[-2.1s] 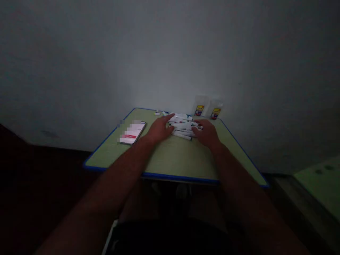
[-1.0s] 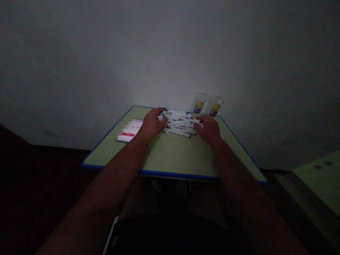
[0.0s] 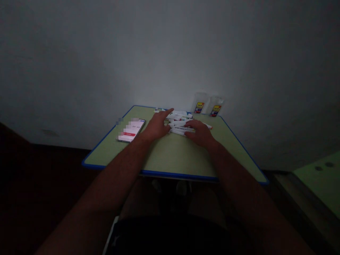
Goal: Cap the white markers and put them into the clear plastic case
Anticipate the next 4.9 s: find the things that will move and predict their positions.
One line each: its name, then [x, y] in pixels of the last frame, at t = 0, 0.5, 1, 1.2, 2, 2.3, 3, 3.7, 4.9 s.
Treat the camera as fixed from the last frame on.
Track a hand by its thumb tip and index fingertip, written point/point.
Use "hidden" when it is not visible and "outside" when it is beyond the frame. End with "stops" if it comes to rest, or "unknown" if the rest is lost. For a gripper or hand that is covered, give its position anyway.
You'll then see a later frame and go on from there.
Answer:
white marker with dark blue ends: [180, 132] [180, 133] [178, 133] [182, 128] [198, 120] [197, 121] stops
white marker cap with dark blue end: hidden hidden [168, 131] [168, 131] [169, 130] [170, 130] [173, 121] stops
left hand: [168, 126]/[173, 110] [164, 130]/[169, 127] [163, 126]/[166, 124] [162, 124]/[165, 121] [166, 132]/[170, 129] [168, 132]/[170, 131] [172, 120]/[172, 119] stops
right hand: [186, 133]/[184, 127] [185, 135]/[182, 132] [183, 137]/[180, 134] [185, 131]/[183, 127] [195, 124]/[196, 119] [194, 124]/[194, 120] [195, 125]/[192, 119] [195, 123]/[193, 116] [195, 123]/[196, 115]

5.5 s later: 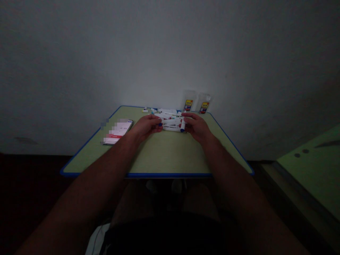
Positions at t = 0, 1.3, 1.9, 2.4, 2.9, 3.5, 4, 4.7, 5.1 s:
white marker with dark blue ends: [183, 124] [182, 125] [183, 125] [184, 126] [177, 123] [175, 123] [173, 123] [173, 123] [176, 123]
right hand: [183, 119]/[183, 115] [182, 120]/[181, 116] [182, 120]/[181, 116] [181, 123]/[181, 120] [180, 124]/[180, 123] [179, 125]/[181, 125] [178, 125]/[181, 125] [178, 123]/[181, 124] [178, 126]/[180, 121]

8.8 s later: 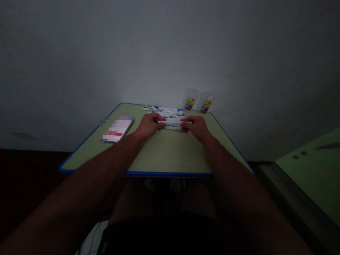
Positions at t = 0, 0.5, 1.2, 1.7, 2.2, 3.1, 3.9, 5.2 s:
white marker with dark blue ends: [174, 123] [174, 121] [174, 120] [173, 119] [173, 119] [174, 119] [191, 110] [211, 89]
white marker cap with dark blue end: [160, 122] [160, 120] [160, 120] [159, 120] [159, 120] [161, 118] [180, 111] [204, 95]
right hand: [178, 124]/[180, 122] [180, 124]/[180, 120] [179, 123]/[179, 118] [181, 120]/[181, 116] [181, 120]/[181, 116] [185, 118]/[187, 117] [202, 105]/[205, 105] [218, 76]/[218, 77]

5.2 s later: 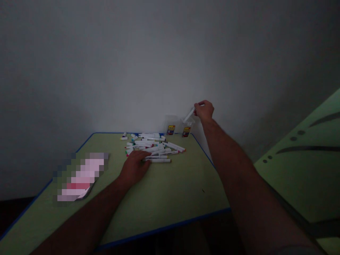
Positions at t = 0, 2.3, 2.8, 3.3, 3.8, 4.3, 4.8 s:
white marker with dark blue ends: [190, 114] [182, 127] stops
white marker cap with dark blue end: [185, 121] [179, 135] [180, 137] stops
left hand: [149, 160]/[151, 154] [148, 160]/[150, 154] [137, 156]/[140, 148] [124, 156]/[131, 145] [121, 157]/[127, 146] [118, 153]/[123, 143] [125, 155]/[130, 148]
right hand: [195, 104]/[195, 105] [187, 115]/[186, 115] [180, 131]/[179, 131] [172, 144]/[171, 145] [169, 149]/[165, 147] [165, 157]/[162, 155] [164, 159]/[162, 157]

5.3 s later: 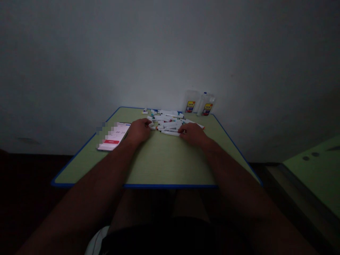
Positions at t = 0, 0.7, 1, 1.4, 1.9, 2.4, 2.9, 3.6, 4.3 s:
white marker with brown ends: [172, 133] [172, 134] [172, 134] [173, 136] [181, 133] [185, 127] [198, 120] stops
left hand: [149, 129]/[152, 123] [147, 130]/[152, 123] [147, 129]/[152, 123] [148, 128]/[151, 123] [148, 129]/[152, 125] [148, 129]/[152, 124] [148, 129]/[151, 124] [148, 129]/[151, 124] [175, 125]/[175, 122]
right hand: [181, 134]/[178, 133] [180, 137]/[176, 135] [179, 138]/[176, 134] [180, 138]/[176, 135] [180, 133]/[178, 129] [186, 128]/[184, 126] [198, 122]/[195, 122] [199, 121]/[197, 123] [198, 122]/[197, 125]

